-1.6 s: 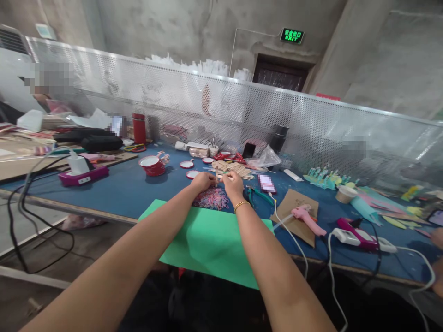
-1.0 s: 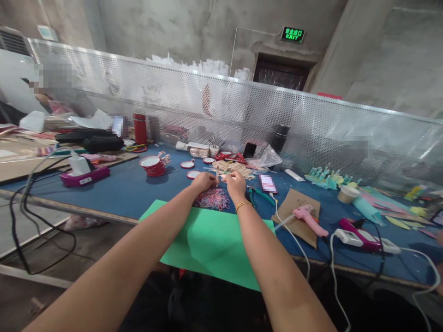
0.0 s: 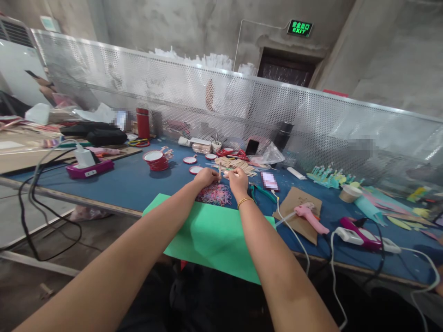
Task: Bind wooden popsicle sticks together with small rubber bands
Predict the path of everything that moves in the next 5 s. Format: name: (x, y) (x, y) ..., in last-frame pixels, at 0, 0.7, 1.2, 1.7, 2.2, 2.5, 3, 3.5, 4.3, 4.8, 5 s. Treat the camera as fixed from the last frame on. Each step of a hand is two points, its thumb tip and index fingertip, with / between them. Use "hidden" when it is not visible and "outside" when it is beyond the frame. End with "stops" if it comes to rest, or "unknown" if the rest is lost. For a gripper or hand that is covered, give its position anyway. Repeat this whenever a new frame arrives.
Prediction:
small bundle of wooden popsicle sticks: (220, 172) (220, 172) (220, 172) (219, 171) (220, 172) (220, 173) (219, 171) (216, 165) (218, 167) (219, 168) (220, 171)
left hand: (220, 179)/(219, 181) (221, 179)/(219, 180) (221, 179)/(218, 181) (220, 178)/(218, 181) (220, 179)/(219, 180) (221, 179)/(219, 181) (222, 177)/(218, 180) (219, 164)/(216, 169) unknown
right hand: (230, 172)/(229, 175) (231, 172)/(230, 175) (231, 171)/(230, 174) (229, 172)/(228, 176) (230, 171)/(230, 175) (229, 172)/(229, 175) (232, 170)/(230, 173) (234, 166)/(231, 167) (233, 163)/(229, 167) (234, 167)/(234, 166) (233, 168)/(231, 170)

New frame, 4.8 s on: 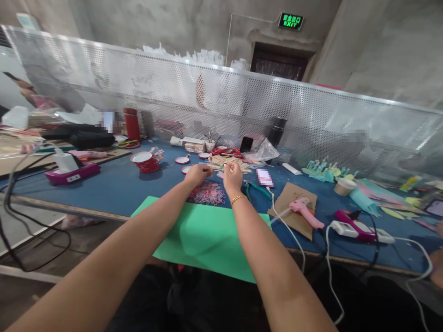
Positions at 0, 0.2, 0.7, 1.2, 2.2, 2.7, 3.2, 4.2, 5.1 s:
right hand: (227, 165)/(227, 164) (226, 167)/(224, 169) (221, 170)/(220, 172) stops

